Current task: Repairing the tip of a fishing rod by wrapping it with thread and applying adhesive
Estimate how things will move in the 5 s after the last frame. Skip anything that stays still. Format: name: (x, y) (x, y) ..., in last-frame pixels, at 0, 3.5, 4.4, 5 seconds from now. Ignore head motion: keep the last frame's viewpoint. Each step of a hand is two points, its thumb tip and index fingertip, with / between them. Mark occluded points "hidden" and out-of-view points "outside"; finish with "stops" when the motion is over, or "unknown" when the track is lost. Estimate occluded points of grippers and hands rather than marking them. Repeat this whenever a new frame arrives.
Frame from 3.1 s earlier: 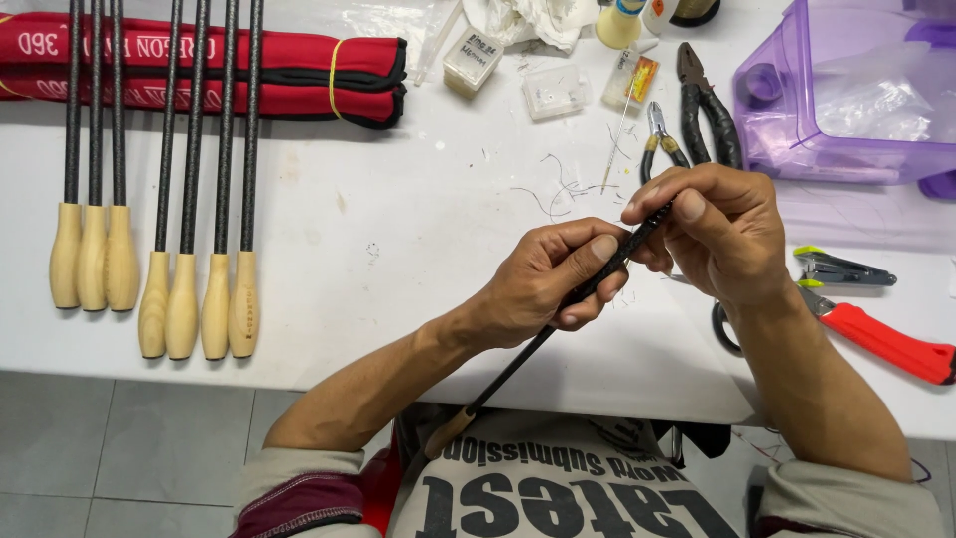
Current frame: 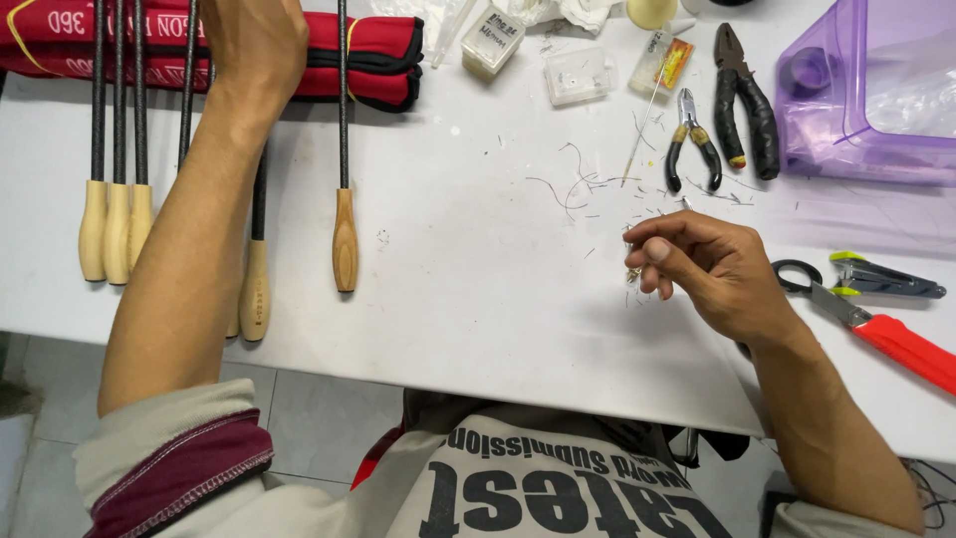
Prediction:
black fishing rod with pale wooden handle: hidden (496, 327) (501, 344) (511, 340)
metal nail clipper: (635, 273) (635, 273) (684, 195) (695, 207)
right hand: (652, 245)/(628, 239) outside/(817, 515) (676, 187)/(678, 206) (687, 240)/(744, 199)

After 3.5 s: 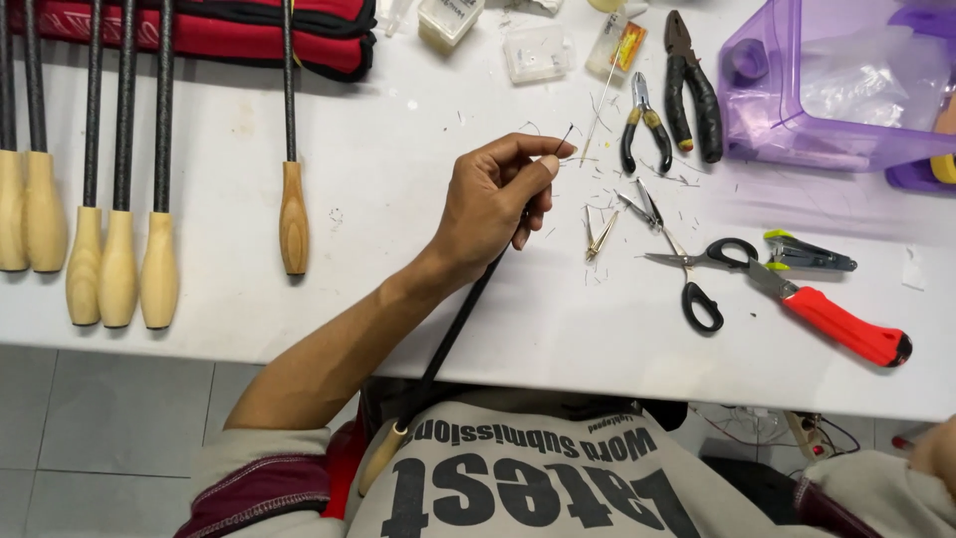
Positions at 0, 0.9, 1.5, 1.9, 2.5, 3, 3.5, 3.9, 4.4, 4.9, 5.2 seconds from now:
black fishing rod with pale wooden handle: (469, 302) (476, 320) (485, 316) (483, 320) (483, 318) (484, 317) (483, 319) (488, 314) (488, 318) (516, 307) (522, 317)
metal nail clipper: (597, 239) (647, 169) (664, 177) (658, 181) (655, 183) (657, 164) (608, 243) (614, 234) stops
left hand: (549, 165)/(568, 152) (575, 199)/(596, 188) (581, 205)/(607, 181) (583, 204)/(610, 189) (584, 207)/(610, 187) (579, 194)/(601, 178) (584, 202)/(599, 186) (577, 194)/(599, 185) (573, 192)/(599, 189) (595, 216)/(609, 200) (608, 231)/(629, 217)
right hand: outside/(778, 462) (639, 163)/(640, 183) (652, 214)/(704, 173) (654, 222)/(707, 186) (651, 223)/(700, 193) (656, 192)/(701, 167) (598, 236)/(614, 240) (555, 277)/(569, 284) (505, 304)/(501, 327) (602, 248)/(594, 262) (660, 199)/(637, 187)

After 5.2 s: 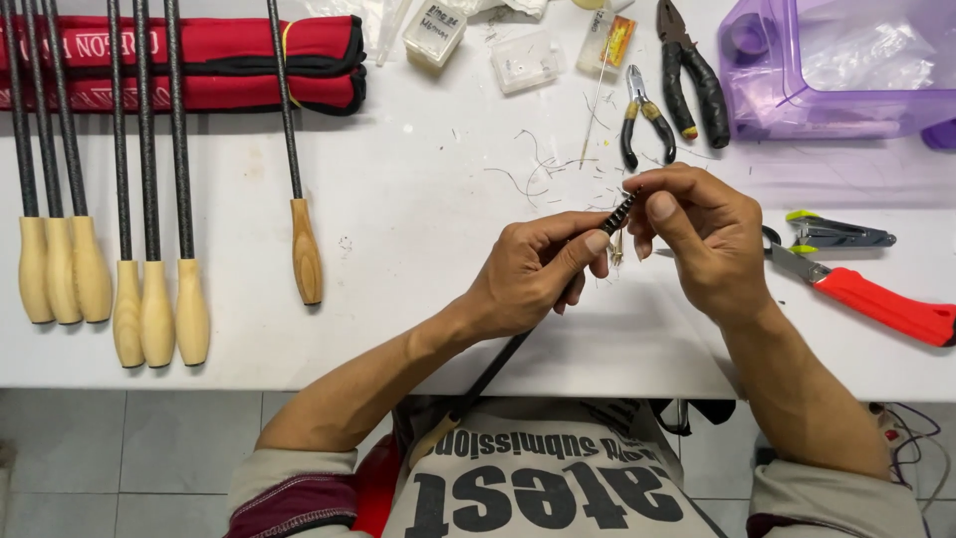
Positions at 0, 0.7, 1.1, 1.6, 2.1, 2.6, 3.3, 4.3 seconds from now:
left hand: (600, 237)/(623, 219) (597, 239)/(623, 229) (601, 245)/(628, 239) (599, 246)/(627, 224) (600, 247)/(629, 230) (601, 249)/(630, 230) (607, 259)/(633, 247) unknown
right hand: (655, 197)/(632, 186) (631, 219)/(613, 210) (636, 223)/(623, 213) (656, 212)/(639, 198) (664, 206)/(634, 204) (660, 215)/(639, 208) (640, 237)/(628, 231) (610, 236)/(583, 215)

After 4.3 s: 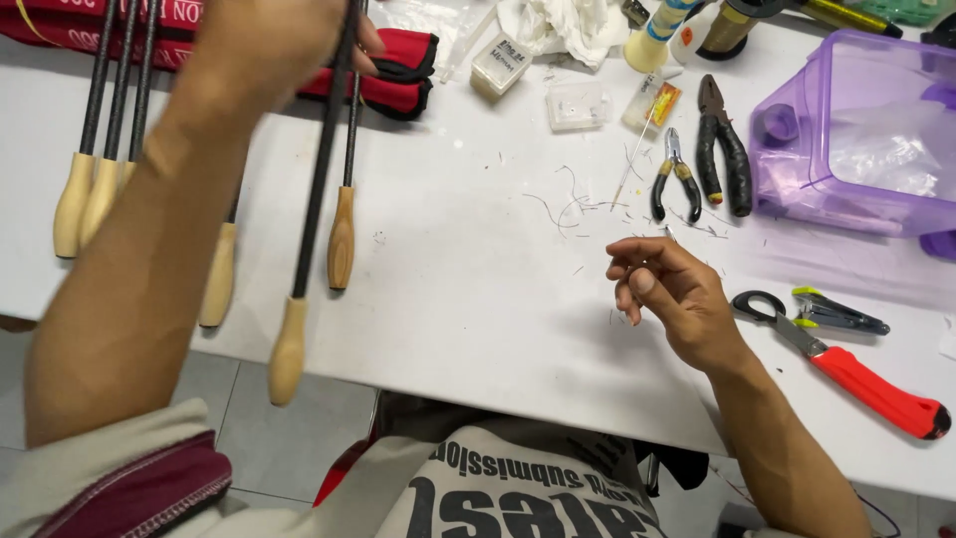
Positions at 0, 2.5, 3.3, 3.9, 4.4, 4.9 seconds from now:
black fishing rod with pale wooden handle: (239, 176) (247, 142) (494, 380) (520, 364) (511, 355) (512, 356)
metal nail clipper: hidden hidden hidden hidden (650, 276) (680, 232)
right hand: (641, 274)/(616, 250) (609, 287)/(591, 278) (649, 221)/(620, 223) (637, 225)/(619, 236) (622, 273)/(637, 276) (658, 238)/(667, 235)

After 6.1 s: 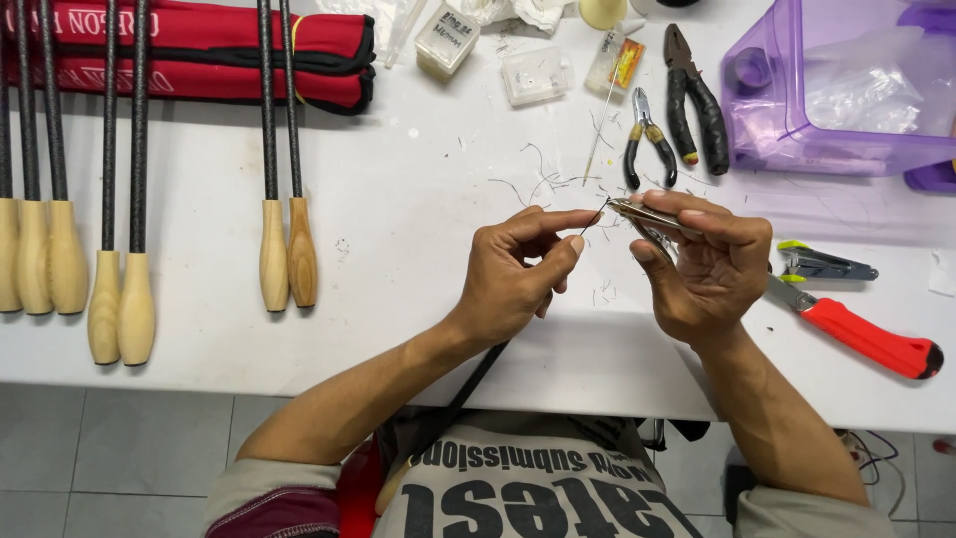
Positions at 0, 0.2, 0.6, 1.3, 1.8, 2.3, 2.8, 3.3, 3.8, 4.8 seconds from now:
black fishing rod with pale wooden handle: (490, 359) (490, 359) (492, 359) (487, 360) (475, 366) (496, 338) (494, 343) (453, 346) (433, 350) (260, 261)
metal nail clipper: (651, 221) (651, 222) (648, 223) (615, 264) stops
left hand: (577, 247)/(595, 216) (576, 247)/(594, 217) (577, 246)/(594, 219) (574, 242)/(591, 214) (559, 229)/(579, 210) (591, 250)/(588, 216) (584, 245)/(609, 223) (566, 284)/(584, 293) (555, 310)/(569, 314) (297, 46)/(334, 54)
right hand: (636, 246)/(686, 220) (637, 244)/(683, 220) (638, 240)/(678, 222) (597, 252)/(617, 244) (486, 361)/(485, 376) (522, 300)/(519, 334) (647, 211)/(630, 182) (616, 238)/(606, 229) (589, 294)/(584, 271) (648, 249)/(626, 222)

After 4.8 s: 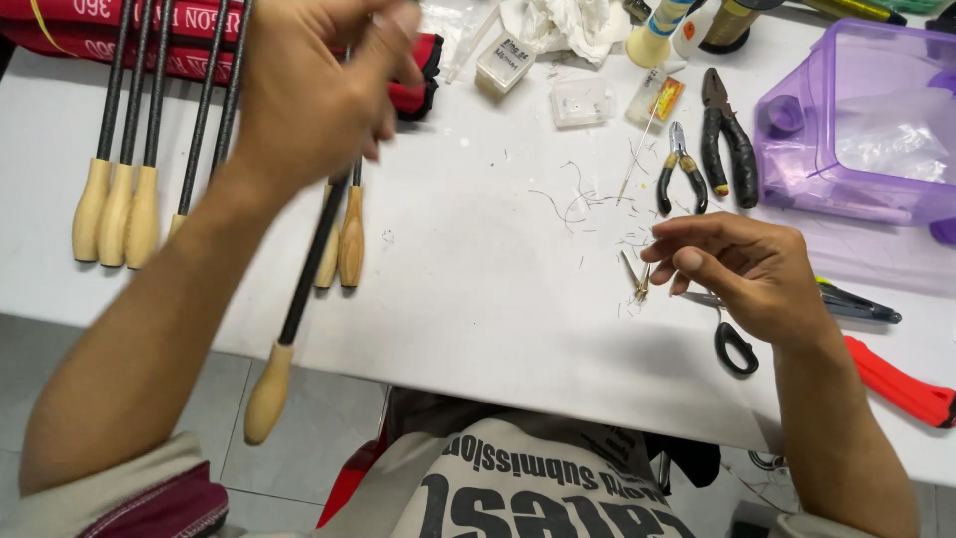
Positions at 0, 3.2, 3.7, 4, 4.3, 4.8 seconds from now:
black fishing rod with pale wooden handle: (323, 232) (333, 113) stops
right hand: (678, 257)/(659, 232) (659, 260)/(643, 247) (660, 260)/(644, 248) (663, 261)/(645, 246) (666, 265)/(648, 256) (670, 270)/(650, 259)

